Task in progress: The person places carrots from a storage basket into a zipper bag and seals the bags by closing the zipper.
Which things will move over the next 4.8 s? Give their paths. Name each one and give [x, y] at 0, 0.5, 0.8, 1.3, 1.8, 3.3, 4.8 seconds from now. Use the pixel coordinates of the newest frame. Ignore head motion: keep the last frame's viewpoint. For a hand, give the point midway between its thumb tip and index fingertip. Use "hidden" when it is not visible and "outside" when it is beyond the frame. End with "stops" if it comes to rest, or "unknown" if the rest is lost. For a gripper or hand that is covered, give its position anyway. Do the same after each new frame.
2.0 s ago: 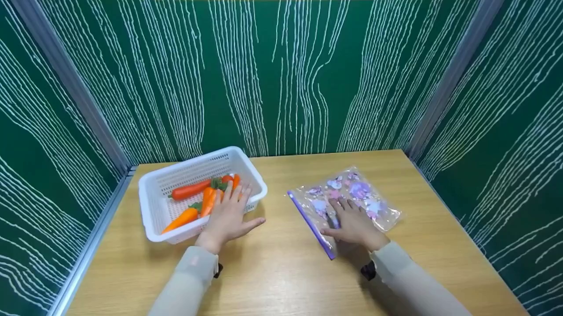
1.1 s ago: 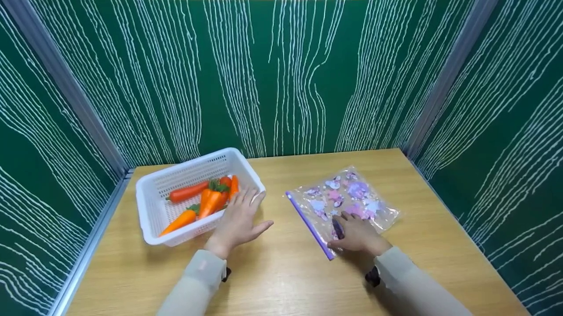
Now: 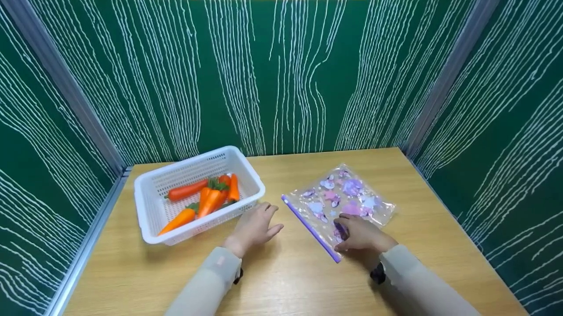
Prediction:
left hand: [291, 215] [292, 213] [293, 210] [294, 207] [296, 212] [300, 210] [302, 207]
right hand: [345, 232] [349, 235] [347, 234] [348, 246] [348, 251] [361, 236] [366, 218]

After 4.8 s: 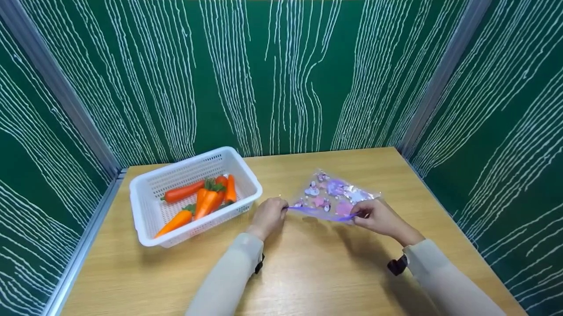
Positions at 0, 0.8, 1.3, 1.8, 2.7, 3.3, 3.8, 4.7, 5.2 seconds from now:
clear patterned zipper bag with purple seal: [334, 199] [332, 201] [331, 201] [330, 200] [327, 200] [323, 195] [322, 195] [320, 199] [321, 200]
left hand: [299, 207] [299, 204] [298, 201] [300, 199] [301, 196] [303, 196] [315, 204] [312, 209] [305, 211]
right hand: [363, 218] [346, 219] [336, 220] [334, 221] [337, 213] [336, 203] [335, 203] [329, 205] [337, 190]

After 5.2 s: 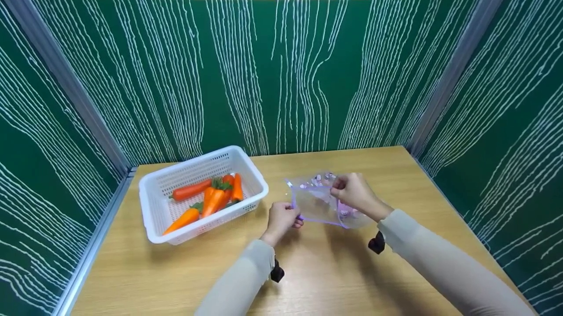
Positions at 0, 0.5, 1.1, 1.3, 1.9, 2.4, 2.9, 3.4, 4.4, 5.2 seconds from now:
left hand: [311, 211] [305, 208] [306, 207] [306, 206] [301, 198] [291, 191] [280, 187] [271, 182] [248, 173] [239, 180]
right hand: [343, 190] [351, 181] [340, 187] [340, 188] [340, 188] [342, 189] stops

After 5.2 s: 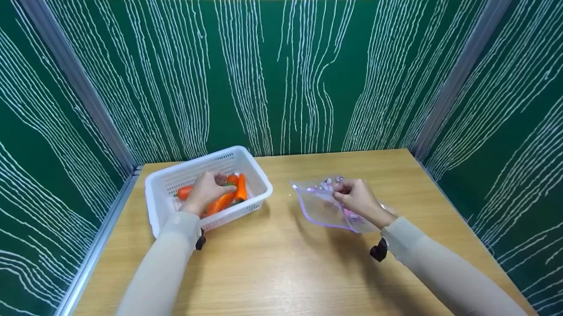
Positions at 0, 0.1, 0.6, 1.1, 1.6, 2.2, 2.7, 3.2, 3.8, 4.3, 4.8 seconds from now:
large orange toy carrot with green leaves: [219, 201] [219, 201] [220, 198] [221, 196] [221, 197] [219, 192] [221, 183] [227, 175] [238, 168] [249, 170] [257, 176]
left hand: [243, 180] [242, 181] [238, 186] [236, 192] [232, 198] [230, 192] [231, 181] [239, 172] [250, 164] [261, 165] [270, 171]

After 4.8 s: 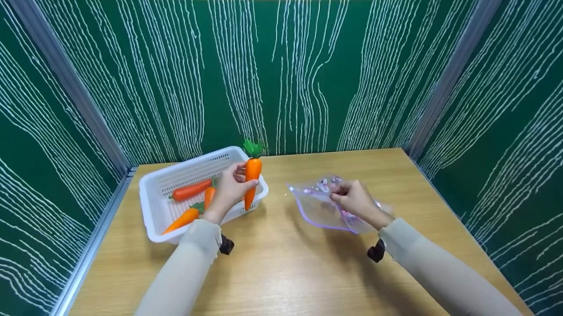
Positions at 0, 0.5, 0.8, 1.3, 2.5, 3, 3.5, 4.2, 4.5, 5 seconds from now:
large orange toy carrot with green leaves: [252, 176] [260, 181] [262, 185] [267, 189] [283, 193] [296, 205] [304, 208] [315, 213] [318, 210] [322, 210]
left hand: [265, 171] [272, 176] [272, 179] [276, 179] [283, 181] [297, 194] [306, 203] [312, 211] [313, 207] [319, 206]

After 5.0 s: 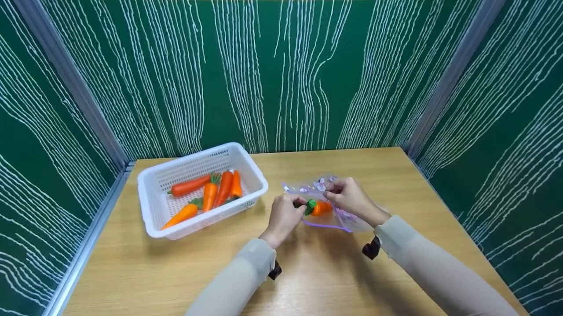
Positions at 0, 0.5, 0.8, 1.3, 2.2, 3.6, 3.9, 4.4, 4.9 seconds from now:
left hand: [318, 204] [319, 209] [320, 209] [322, 210] [313, 205] [275, 189] [267, 187] [254, 186] [243, 186]

